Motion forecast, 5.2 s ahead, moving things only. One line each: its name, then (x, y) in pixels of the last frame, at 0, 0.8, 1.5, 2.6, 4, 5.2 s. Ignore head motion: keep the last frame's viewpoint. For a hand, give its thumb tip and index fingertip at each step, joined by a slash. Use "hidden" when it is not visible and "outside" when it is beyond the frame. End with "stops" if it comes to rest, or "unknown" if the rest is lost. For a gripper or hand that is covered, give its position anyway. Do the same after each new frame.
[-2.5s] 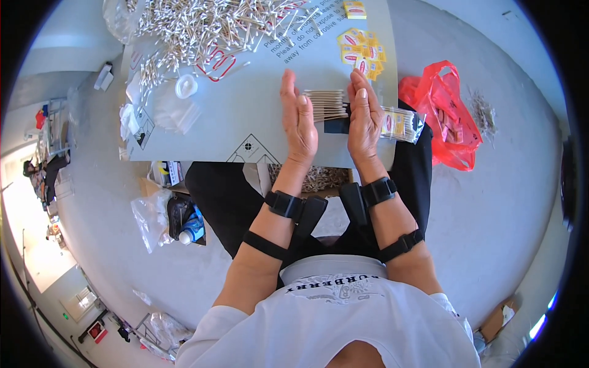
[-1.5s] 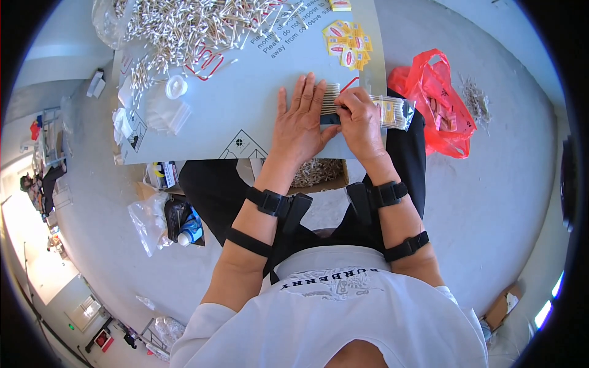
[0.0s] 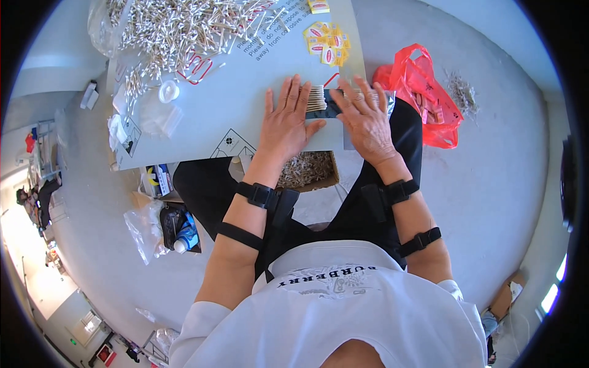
bunch of cotton swabs: (311, 98) (315, 97) (344, 103) (349, 101) hidden hidden
clear bag of cotton swabs with yellow label: (387, 102) (365, 102) (367, 102) (376, 104) (390, 101) (390, 105)
left hand: (321, 120)/(307, 83) (324, 117)/(310, 81) (349, 113)/(334, 79) (344, 87)/(337, 68) (352, 96)/(348, 79) (337, 82)/(346, 88)
right hand: (341, 115)/(335, 94) (363, 115)/(372, 82) (370, 105)/(377, 82) (379, 100)/(374, 93) (358, 102)/(367, 97) (364, 102)/(373, 96)

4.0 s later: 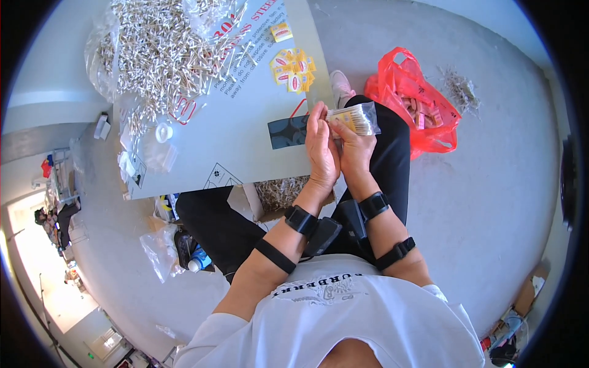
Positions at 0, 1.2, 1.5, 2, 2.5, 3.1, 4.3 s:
left hand: (318, 121)/(318, 102) (303, 109)/(319, 111) (305, 113)/(316, 123) (309, 110)/(321, 116) (308, 106)/(323, 111) (310, 109)/(323, 112) (316, 115)/(325, 116)
right hand: (333, 122)/(344, 115) (338, 122)/(348, 113) (343, 120)/(350, 115) (343, 120)/(351, 115) (348, 117)/(351, 113) (351, 113)/(354, 108) (352, 113)/(357, 103)

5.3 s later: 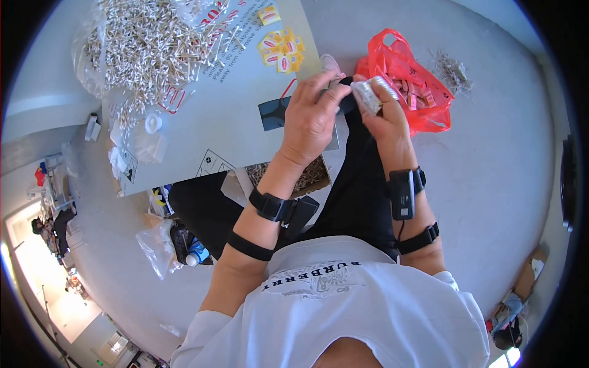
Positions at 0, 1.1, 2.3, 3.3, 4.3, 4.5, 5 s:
clear bag of cotton swabs with yellow label: (373, 94) (288, 120) (286, 122) (286, 124) (294, 123) stops
left hand: (334, 105)/(342, 89) (281, 122)/(277, 119) (279, 125)/(274, 124) (274, 121)/(270, 120) (289, 125)/(285, 119) stops
right hand: (374, 78)/(366, 76) (295, 118)/(294, 111) (295, 119)/(301, 116) (295, 118)/(300, 115) (300, 124)/(302, 118) stops

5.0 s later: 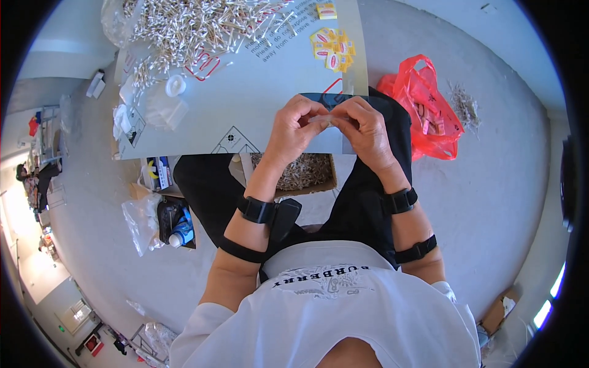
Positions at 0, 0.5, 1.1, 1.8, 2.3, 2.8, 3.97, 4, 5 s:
clear bag of cotton swabs with yellow label: (329, 121) (331, 122) (328, 120) (328, 120) (327, 126) (322, 128) (329, 148) (328, 149) (333, 154)
left hand: (325, 122)/(319, 118) (329, 121)/(326, 116) (313, 117)/(315, 118) (323, 125)/(321, 114) (316, 128)/(316, 127) (299, 126)/(300, 126) (342, 159)/(334, 133) (341, 160)/(334, 134) (338, 170)/(336, 139)
right hand: (333, 121)/(339, 118) (334, 122)/(338, 118) (337, 118)/(341, 115) (336, 119)/(336, 115) (338, 126)/(341, 124) (339, 128)/(340, 125) (334, 157)/(336, 135) (334, 158)/(335, 136) (338, 160)/(336, 140)

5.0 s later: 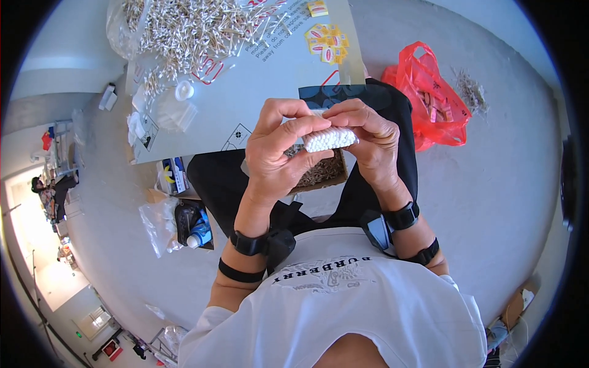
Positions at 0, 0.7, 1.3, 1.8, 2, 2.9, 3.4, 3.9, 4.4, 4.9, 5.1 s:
clear bag of cotton swabs with yellow label: (329, 138) (327, 144) (328, 150) (323, 144) (319, 134) (325, 137) (332, 138) (324, 135) (330, 140) stops
left hand: (335, 153)/(328, 122) (330, 155)/(334, 138) (342, 165)/(350, 142) (325, 154)/(327, 131) (299, 143)/(314, 113) (320, 142)/(325, 120) (327, 140)/(331, 122) (327, 140)/(326, 122) (324, 136)/(332, 127) (321, 136)/(326, 130) (315, 135)/(321, 130)
right hand: (337, 145)/(330, 125) (330, 147)/(327, 126) (331, 150)/(330, 132) (326, 147)/(328, 128) (327, 130)/(326, 114) (342, 148)/(335, 121) (350, 138)/(342, 123) (341, 133)/(336, 121) (338, 135)/(345, 134) stops

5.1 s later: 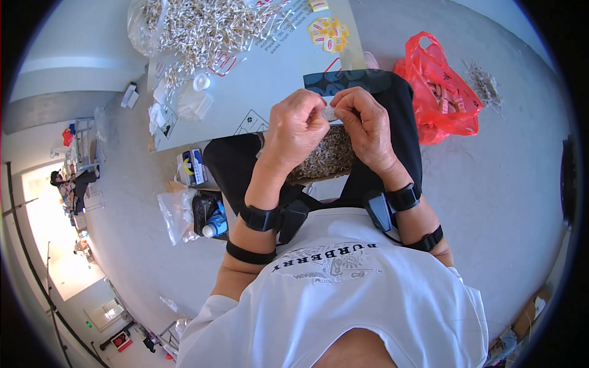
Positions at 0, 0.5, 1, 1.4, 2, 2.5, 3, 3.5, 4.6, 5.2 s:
clear bag of cotton swabs with yellow label: (330, 114) (328, 106) (328, 103) (421, 75) hidden hidden hidden hidden hidden hidden
empty clear zip bag: hidden hidden hidden hidden hidden hidden (300, 119) (313, 114) (320, 109) (337, 115)
left hand: (315, 113)/(319, 107) (323, 109)/(321, 108) (322, 106)/(320, 101) (297, 98)/(296, 93) (209, 108)/(207, 108) (196, 114)/(194, 114) (228, 93)/(228, 93) (205, 85)/(203, 87) (309, 107)/(309, 113) (335, 107)/(332, 113)
right hand: (338, 111)/(343, 111) (336, 108)/(339, 106) (333, 103)/(335, 100) (432, 79)/(434, 80) (405, 78)/(404, 76) (310, 115)/(311, 116) (297, 112)/(290, 115) (310, 110)/(303, 111) (323, 101)/(329, 102) (338, 107)/(340, 112)

